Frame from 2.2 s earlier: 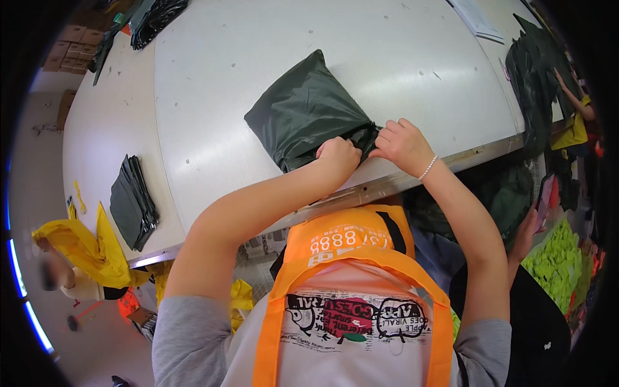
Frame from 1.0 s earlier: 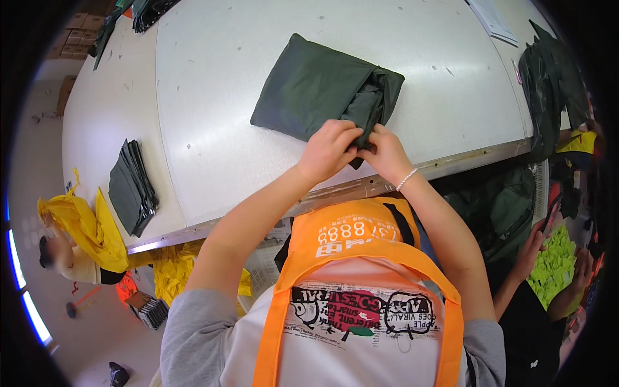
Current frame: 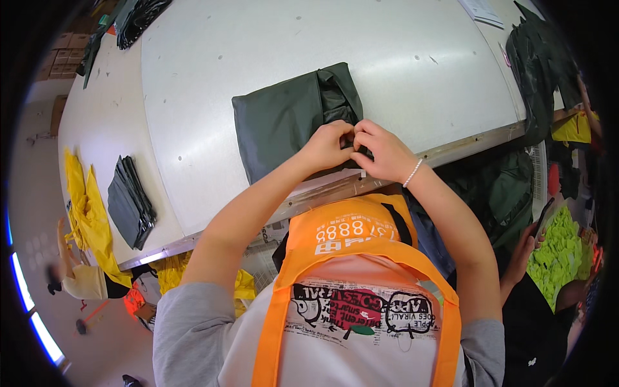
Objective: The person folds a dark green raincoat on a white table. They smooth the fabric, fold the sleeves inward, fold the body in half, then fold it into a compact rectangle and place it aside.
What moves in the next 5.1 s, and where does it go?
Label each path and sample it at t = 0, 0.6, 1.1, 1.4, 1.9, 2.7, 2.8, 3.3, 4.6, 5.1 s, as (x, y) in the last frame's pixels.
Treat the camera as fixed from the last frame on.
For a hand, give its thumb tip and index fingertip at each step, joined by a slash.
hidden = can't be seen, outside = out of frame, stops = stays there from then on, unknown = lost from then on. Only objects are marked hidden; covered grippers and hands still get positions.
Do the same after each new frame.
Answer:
dark green pouch with printed front: (295, 121) (297, 123) (296, 138) (304, 157) (302, 151) (302, 149) (300, 149) (301, 152) (300, 148) (304, 147)
left hand: (350, 151)/(355, 139) (366, 156)/(359, 122) (361, 160)/(355, 133) (331, 126)/(325, 102) (328, 125)/(323, 102) (314, 112)/(302, 88) (307, 108)/(292, 88) (302, 93)/(296, 95) (297, 89)/(295, 93) (328, 109)/(298, 88)
right hand: (357, 152)/(363, 150) (371, 140)/(375, 137) (365, 154)/(369, 149) (362, 133)/(364, 123) (335, 101)/(338, 103) (345, 125)/(341, 115) (336, 119)/(334, 114) (325, 126)/(326, 122) (336, 134)/(337, 131) (337, 146)/(340, 144)

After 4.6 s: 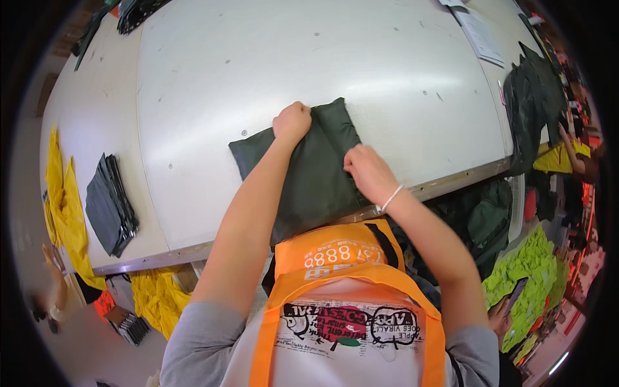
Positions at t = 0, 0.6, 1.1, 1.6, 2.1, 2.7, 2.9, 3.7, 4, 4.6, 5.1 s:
dark green pouch with printed front: (305, 169) (309, 169) (315, 160) (304, 162) (270, 245) (218, 287) (201, 274) hidden hidden hidden hidden
dark green raincoat: (527, 104) (527, 104) (527, 104) (527, 104) (527, 104) (527, 104) (527, 104) (527, 104) (527, 104) (548, 147) (493, 208)
left hand: (309, 108)/(304, 111) (338, 134)/(311, 108) (353, 131)/(325, 104) (300, 161)/(273, 138) (272, 275)/(246, 282) (241, 307)/(244, 316) (265, 287)/(267, 290) (392, 200)/(395, 173) (424, 189)/(428, 161) (427, 188)/(429, 161) (499, 181)/(498, 180)
right hand: (347, 162)/(349, 160) (346, 174)/(349, 173) (374, 215)/(374, 208) (358, 161)/(370, 136) (304, 227)/(289, 194) (238, 276)/(221, 263) (268, 283)/(256, 274) (418, 234)/(417, 234) (457, 226)/(456, 226) (526, 164)/(529, 164) (449, 300)/(445, 287)

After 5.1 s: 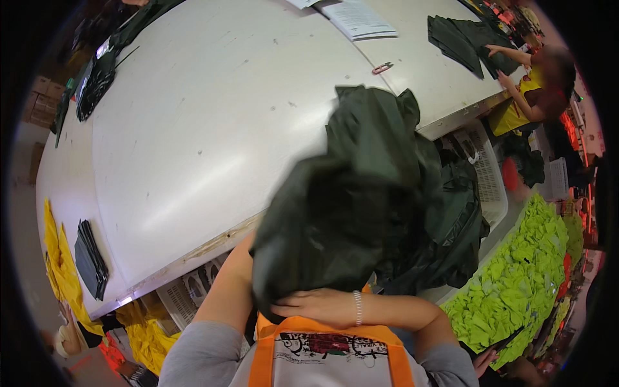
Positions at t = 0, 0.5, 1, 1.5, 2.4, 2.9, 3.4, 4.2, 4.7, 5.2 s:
dark green raincoat: (348, 193) (287, 270) (263, 288) (306, 250) (228, 197) (361, 260) (287, 284) (163, 172) (170, 203) (173, 184)
left hand: (330, 159)/(352, 157) (248, 328)/(274, 304) (195, 331)/(203, 307) (233, 252)/(207, 215) (172, 230)/(199, 174) (308, 341)/(392, 292) (323, 317)/(339, 258) (96, 302)/(81, 289) (154, 268)/(140, 269) (136, 269)/(126, 265)
right hand: (299, 319)/(279, 305) (321, 201)/(301, 212) (361, 191)/(370, 208) (524, 169)/(519, 138) (271, 214)/(261, 183) (373, 242)/(371, 221) (411, 306)/(411, 288) unknown

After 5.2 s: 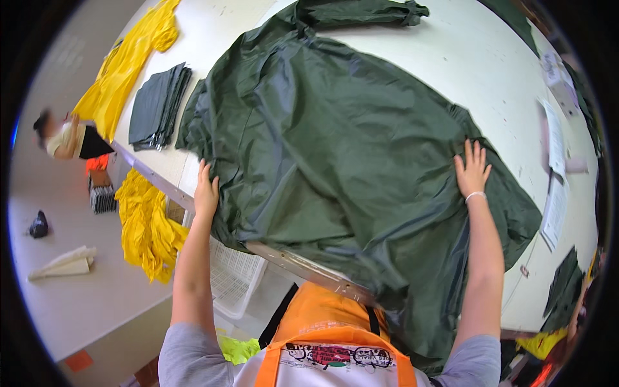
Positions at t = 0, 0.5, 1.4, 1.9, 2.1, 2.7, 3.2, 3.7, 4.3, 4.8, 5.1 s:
dark green raincoat: (343, 160) (352, 131) (428, 183) (524, 183) (485, 204) (424, 205) (446, 205) (471, 204) (494, 199) (476, 203) (480, 216)
left hand: (215, 178)/(206, 164) (230, 203)/(205, 196) (235, 188)/(236, 168) (230, 197)/(231, 171) (225, 207)/(229, 180) (220, 223)/(226, 190) (331, 88)/(333, 75) (439, 85)/(438, 74) (418, 45)/(409, 45) (486, 139)/(495, 117) (522, 204)/(534, 187)
right hand: (456, 157)/(468, 140) (396, 236)/(395, 221) (479, 305)/(474, 307) unknown

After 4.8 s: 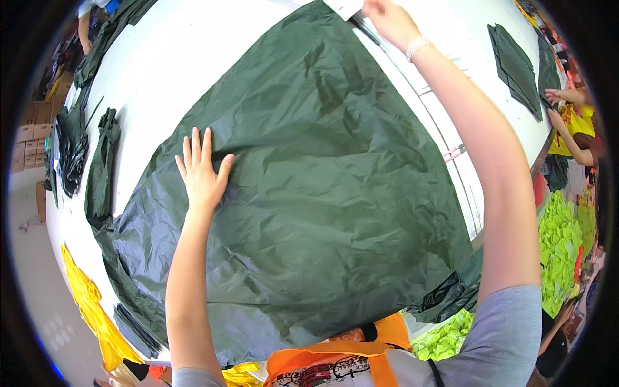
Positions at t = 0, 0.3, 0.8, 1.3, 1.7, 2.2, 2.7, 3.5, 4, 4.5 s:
dark green raincoat: (295, 208) (313, 208) (323, 201) (319, 198) (316, 194) (318, 186) (322, 190) (320, 191) (321, 189) (303, 190)
pink thread snips: (455, 153) (455, 153) (449, 160) (412, 109) (425, 102) (444, 125) (418, 122) (413, 116) (413, 114) (464, 122)
left hand: (231, 152)/(209, 125) (338, 139)/(327, 102) (396, 117)/(393, 104) (396, 119)/(395, 105) (402, 116)/(395, 104) (393, 110)/(389, 109) (394, 108)/(389, 108) (395, 107)/(389, 107) (397, 106)/(392, 106) (374, 303)/(367, 297)
right hand: (374, 13)/(378, 7) (419, 143)/(421, 134) (457, 162)/(452, 150) (412, 113)/(411, 107) (416, 100)/(417, 98) (431, 130)/(425, 118) (414, 127)/(414, 114) (412, 126)/(409, 114) (413, 121)/(410, 113) (458, 122)/(458, 112)

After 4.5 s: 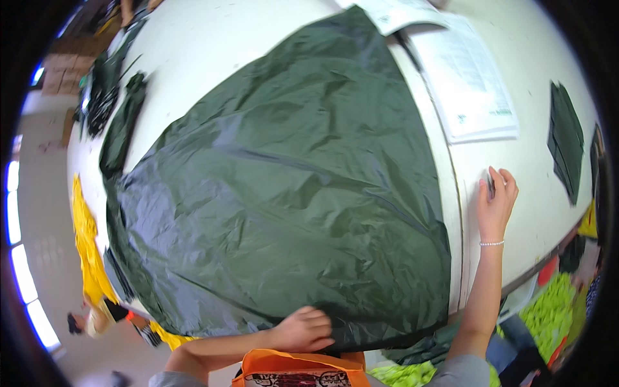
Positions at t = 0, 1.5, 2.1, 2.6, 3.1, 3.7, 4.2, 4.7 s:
dark green raincoat: (295, 203) (183, 245) (196, 251) (193, 267) (185, 264) (196, 265) (232, 255) (222, 261)
pink thread snips: (490, 185) (490, 203) stops
left hand: (325, 336)/(320, 329) (136, 266)/(144, 273) (124, 278)/(124, 282) (177, 333)/(185, 329) (155, 291)/(159, 294) (141, 265)/(132, 260) (171, 317)/(166, 316) (175, 330)/(184, 327)
right hand: (485, 181)/(488, 169) (191, 271)/(171, 251) (200, 260)/(185, 242) (206, 278)/(190, 263) (209, 280)/(193, 265) (205, 285)/(192, 267) (342, 317)/(356, 304) (369, 343)/(364, 337)

